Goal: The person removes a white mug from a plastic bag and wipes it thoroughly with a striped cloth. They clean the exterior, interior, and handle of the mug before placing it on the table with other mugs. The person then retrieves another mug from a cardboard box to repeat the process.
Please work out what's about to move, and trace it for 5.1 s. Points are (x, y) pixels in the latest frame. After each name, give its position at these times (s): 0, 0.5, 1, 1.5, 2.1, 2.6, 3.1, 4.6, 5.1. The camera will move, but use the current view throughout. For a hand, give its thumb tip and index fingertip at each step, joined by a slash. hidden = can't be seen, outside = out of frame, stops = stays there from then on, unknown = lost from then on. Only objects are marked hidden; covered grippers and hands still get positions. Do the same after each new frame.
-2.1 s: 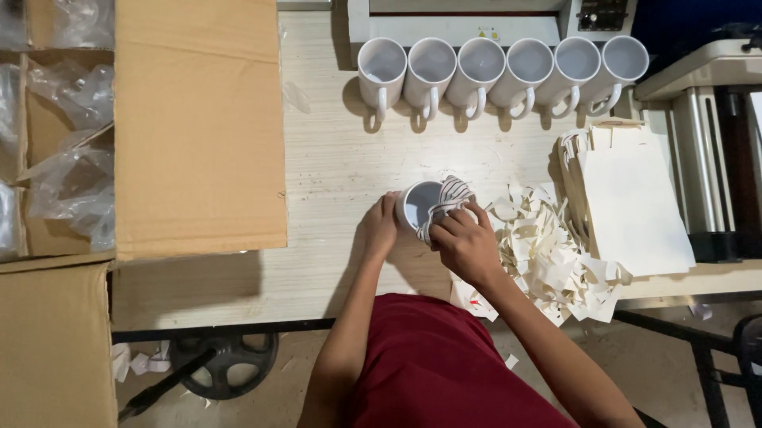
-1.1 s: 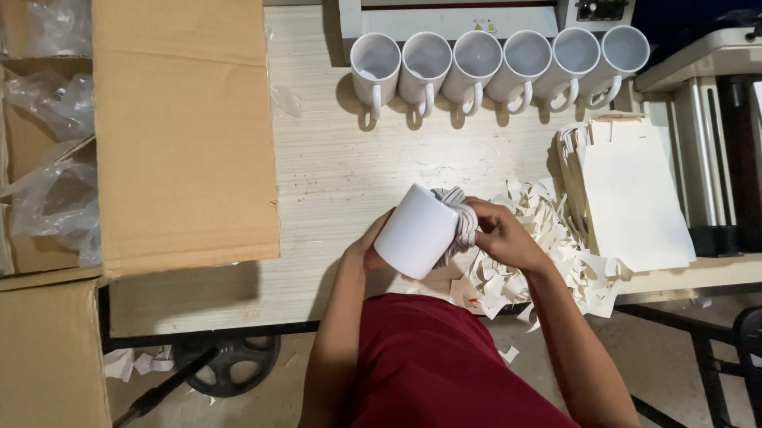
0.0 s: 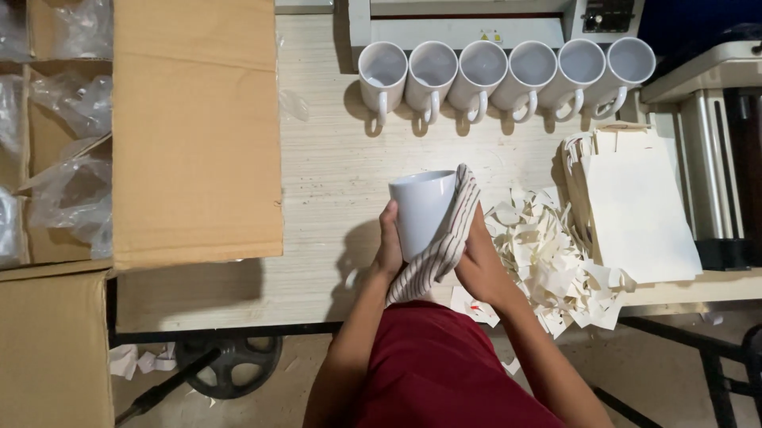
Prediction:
white ceramic mug: (423, 214) (424, 216) (429, 214) (452, 200) (458, 198) (449, 212) (438, 196) (421, 213) (441, 205)
striped cloth: (445, 241) (448, 240) (461, 226) (470, 234) (482, 227) (466, 257) (459, 208) (437, 265) (474, 247)
left hand: (388, 203)/(419, 199) (391, 202)/(422, 201) (398, 201)/(436, 204) (433, 215)/(411, 177) (482, 266)/(450, 207) (416, 214)/(423, 165) (427, 211)/(414, 162) (366, 179)/(370, 172) (380, 203)/(366, 165)
right hand: (444, 240)/(452, 193) (441, 257)/(464, 204) (451, 245)/(470, 191) (492, 188)/(471, 182) (500, 198)/(456, 193) (489, 202)/(462, 194) (465, 196)/(496, 164) (418, 271)/(444, 194) (477, 238)/(479, 204)

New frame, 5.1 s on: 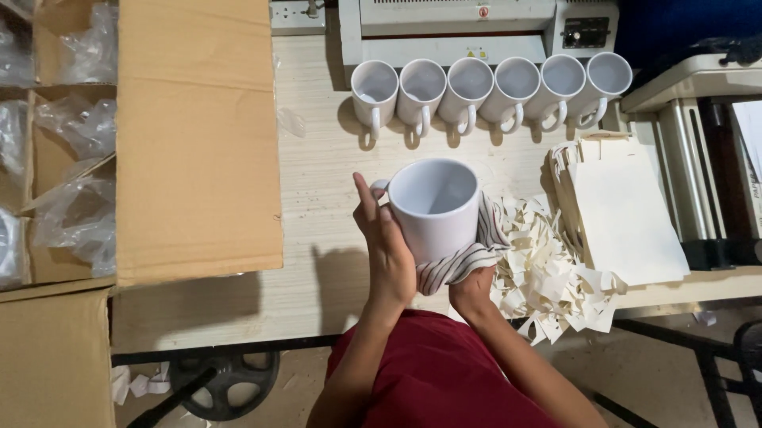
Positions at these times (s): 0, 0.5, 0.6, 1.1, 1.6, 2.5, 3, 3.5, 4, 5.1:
white ceramic mug: (436, 214) (426, 214) (424, 216) (424, 222) (414, 217) (399, 202) (390, 211) (414, 222) (421, 226) (426, 224)
striped cloth: (469, 254) (471, 243) (467, 242) (450, 236) (450, 242) (444, 239) (445, 259) (451, 219) (473, 210) (467, 214)
left hand: (377, 213)/(361, 177) (414, 232)/(394, 190) (400, 226)/(404, 196) (389, 218)/(416, 200) (378, 209)/(404, 201) (358, 200)/(399, 192) (343, 205)/(402, 184) (382, 222)/(420, 210) (389, 229)/(415, 208) (404, 235)/(410, 187)
right hand: (472, 246)/(472, 213) (480, 229)/(477, 207) (472, 228)/(465, 217) (449, 230)/(457, 168) (462, 198)/(448, 195) (437, 262)/(437, 234) (452, 266)/(445, 250) (454, 214)/(459, 177) (466, 204)/(463, 179) (465, 219)/(461, 177)

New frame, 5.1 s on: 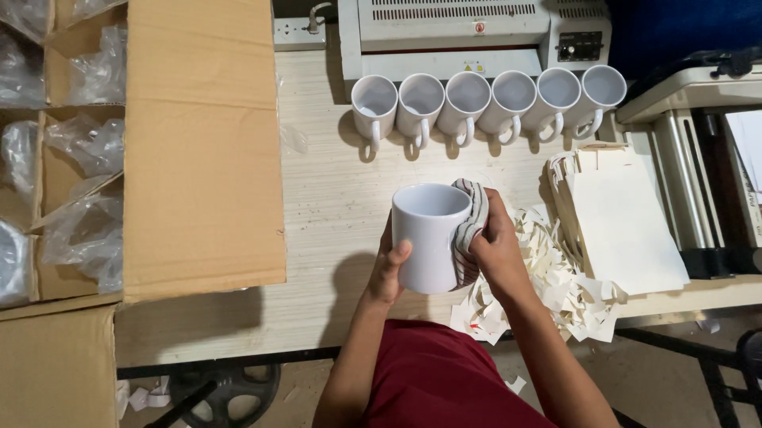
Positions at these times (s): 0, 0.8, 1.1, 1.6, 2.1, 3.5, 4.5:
white ceramic mug: (429, 237) (415, 242) (420, 243) (413, 240) (406, 240) (407, 238) (400, 223)
striped cloth: (469, 226) (471, 235) (469, 227) (461, 234) (458, 237) (458, 234) (459, 253)
left hand: (407, 248)/(412, 199) (376, 239)/(413, 221) (391, 242)/(416, 210) (378, 238)/(410, 219) (369, 236)/(406, 222) (371, 240)/(404, 221) (354, 230)/(403, 211)
right hand: (467, 231)/(463, 189) (483, 236)/(476, 209) (468, 234)/(468, 214) (470, 223)/(463, 213) (461, 217)/(458, 213) (473, 218)/(467, 219) (461, 229)/(458, 212)

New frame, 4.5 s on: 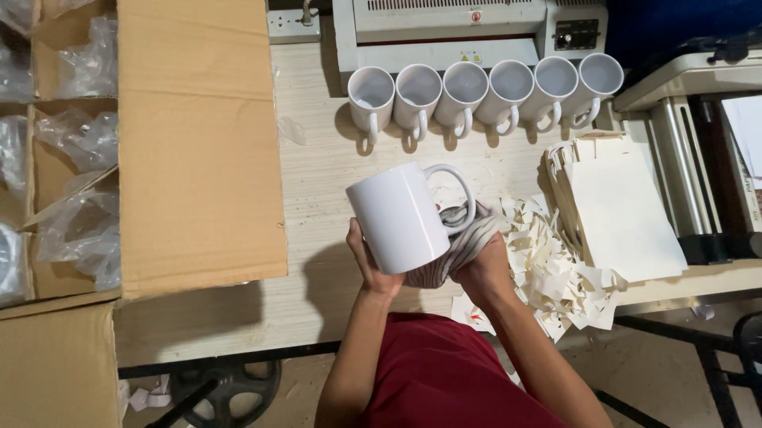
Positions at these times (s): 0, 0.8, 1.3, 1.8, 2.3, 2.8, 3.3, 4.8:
white ceramic mug: (399, 218) (413, 229) (409, 229) (411, 229) (400, 223) (396, 226) (398, 226) (412, 238)
striped cloth: (458, 246) (459, 203) (460, 212) (484, 227) (444, 249) (436, 250) (443, 250) (449, 241)
left hand: (353, 225)/(401, 205) (384, 235)/(391, 205) (375, 226)/(400, 214) (385, 221)/(405, 209) (365, 208)/(406, 198) (360, 212)/(405, 203) (357, 210)/(406, 200) (376, 214)/(425, 211)
right hand: (460, 222)/(456, 204) (458, 197)/(457, 193) (468, 205)/(455, 200) (510, 204)/(481, 201) (443, 260)/(444, 214) (427, 267)/(427, 227) (441, 262)/(442, 222) (430, 283)/(450, 195)

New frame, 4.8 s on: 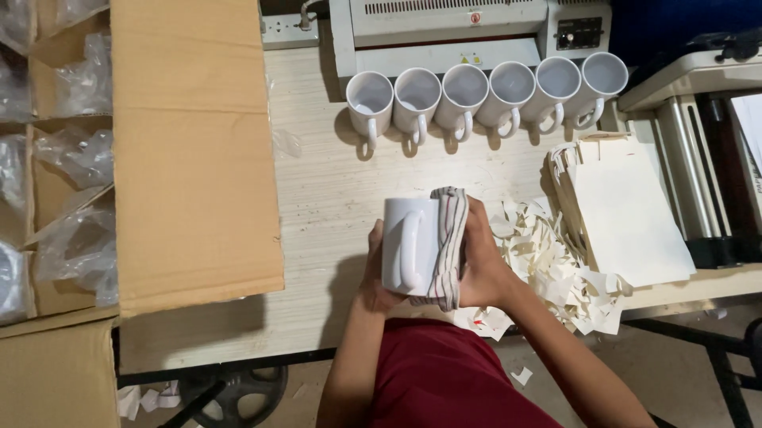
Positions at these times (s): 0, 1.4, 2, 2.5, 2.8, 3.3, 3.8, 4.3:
white ceramic mug: (412, 244) (410, 228) (408, 222) (404, 234) (391, 233) (399, 233) (399, 230) (415, 228)
striped cloth: (448, 248) (445, 266) (429, 246) (431, 274) (420, 269) (440, 259) (442, 254) (449, 247)
left hand: (376, 220)/(426, 216) (378, 222)/(410, 212) (381, 227)/(412, 221) (370, 224)/(413, 217) (351, 228)/(398, 211) (361, 224)/(407, 211) (359, 222)/(398, 206) (388, 226)/(412, 204)
right hand: (429, 290)/(448, 202) (434, 286)/(430, 257) (426, 306)/(406, 258) (441, 332)/(423, 295) (431, 327)/(409, 292) (426, 276)/(426, 225) (440, 264)/(438, 215) (458, 223)/(462, 196)

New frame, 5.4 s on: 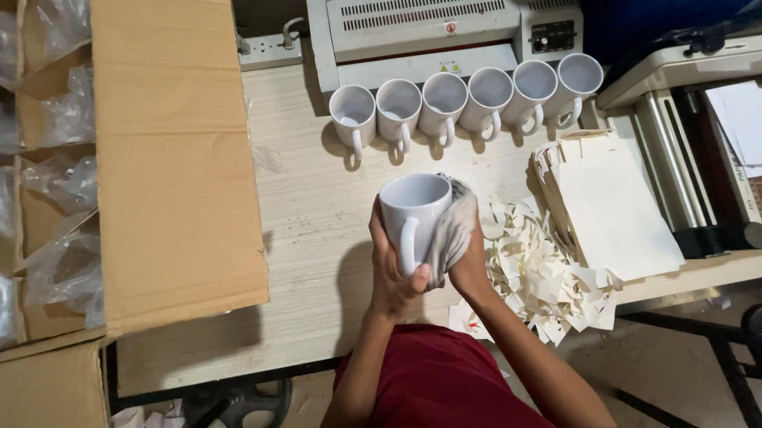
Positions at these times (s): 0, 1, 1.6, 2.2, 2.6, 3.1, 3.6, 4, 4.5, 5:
white ceramic mug: (414, 220) (418, 229) (414, 236) (413, 238) (415, 241) (399, 235) (404, 236) (402, 236) (409, 239) (409, 238)
striped cloth: (454, 229) (463, 225) (457, 242) (453, 258) (454, 247) (435, 250) (439, 249) (432, 241) (446, 244) (447, 243)
left hand: (431, 268)/(380, 196) (435, 285)/(376, 204) (407, 285)/(382, 206) (361, 268)/(386, 251) (399, 282)/(400, 215) (392, 274)/(382, 208) (401, 279)/(405, 218) (407, 275)/(383, 206) (419, 276)/(389, 213) (419, 275)/(390, 211)
right hand: (448, 219)/(454, 196) (447, 217)/(449, 192) (446, 231)/(449, 203) (432, 275)/(458, 199) (445, 243)/(456, 188) (419, 286)/(450, 211) (437, 245)/(443, 199) (419, 275)/(438, 198) (447, 226)/(437, 214) (445, 234)/(447, 217)

